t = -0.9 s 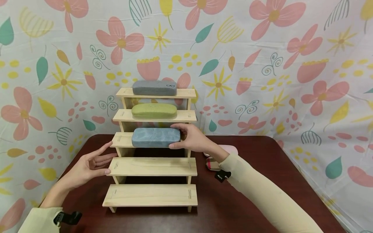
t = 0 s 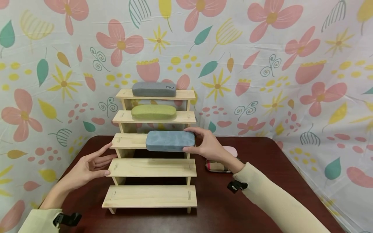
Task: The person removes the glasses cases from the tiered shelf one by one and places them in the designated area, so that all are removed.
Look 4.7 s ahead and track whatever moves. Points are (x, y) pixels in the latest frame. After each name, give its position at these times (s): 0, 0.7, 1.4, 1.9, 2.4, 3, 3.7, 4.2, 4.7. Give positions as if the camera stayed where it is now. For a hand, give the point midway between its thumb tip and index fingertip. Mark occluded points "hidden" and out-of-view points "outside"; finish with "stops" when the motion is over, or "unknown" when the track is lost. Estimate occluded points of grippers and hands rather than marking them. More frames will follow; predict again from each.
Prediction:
light blue glasses case: (170, 141) (191, 145) (215, 150) (229, 158) (233, 166) (233, 178) (230, 180) stops
right hand: (189, 140) (211, 143) (236, 150) (249, 157) (251, 165) (250, 175) (247, 177) stops

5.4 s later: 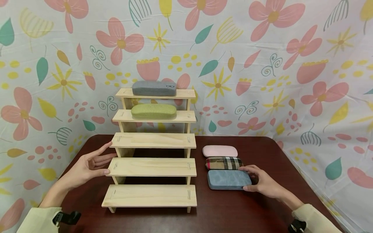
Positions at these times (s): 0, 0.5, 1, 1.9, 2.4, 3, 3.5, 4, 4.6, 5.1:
right hand: (246, 177) (245, 176) (246, 176) (248, 174) (243, 162) (223, 142) (202, 123) (184, 113) (172, 110) (172, 110)

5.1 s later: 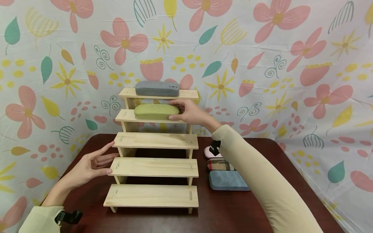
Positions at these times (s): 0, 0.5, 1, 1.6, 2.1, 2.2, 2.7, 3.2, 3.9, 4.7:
green glasses case: (157, 111) (158, 113) (160, 114) (169, 118) (180, 123) (183, 125) (198, 135) (212, 146) (233, 171) (242, 196)
right hand: (175, 110) (176, 111) (177, 113) (187, 116) (199, 122) (202, 124) (216, 135) (232, 146) (253, 172) (261, 194)

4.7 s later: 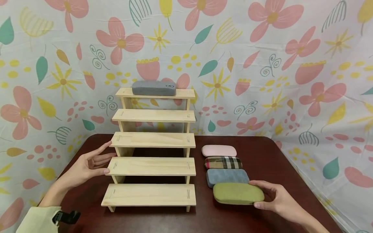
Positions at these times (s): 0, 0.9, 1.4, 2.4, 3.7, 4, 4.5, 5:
right hand: (258, 191) (252, 194) (251, 196) (252, 197) (252, 195) (252, 195) (253, 187) (242, 168)

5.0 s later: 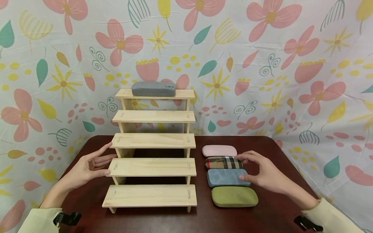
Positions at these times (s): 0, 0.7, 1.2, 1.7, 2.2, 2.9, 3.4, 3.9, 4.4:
gray glasses case with spectacles logo: (153, 89) (153, 89) (153, 89) (153, 89) (153, 89) (154, 89) (159, 90) stops
right hand: (242, 168) (224, 139) (208, 117) (191, 99) (179, 89) stops

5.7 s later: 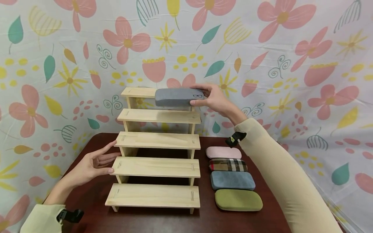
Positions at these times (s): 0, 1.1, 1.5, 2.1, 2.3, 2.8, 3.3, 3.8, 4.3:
gray glasses case with spectacles logo: (180, 98) (215, 124) (233, 133) (252, 145) (257, 148) (270, 158) (276, 165) (278, 170) (278, 172)
right hand: (196, 94) (232, 122) (250, 131) (269, 143) (273, 147) (285, 156) (290, 162) (292, 166) (291, 170)

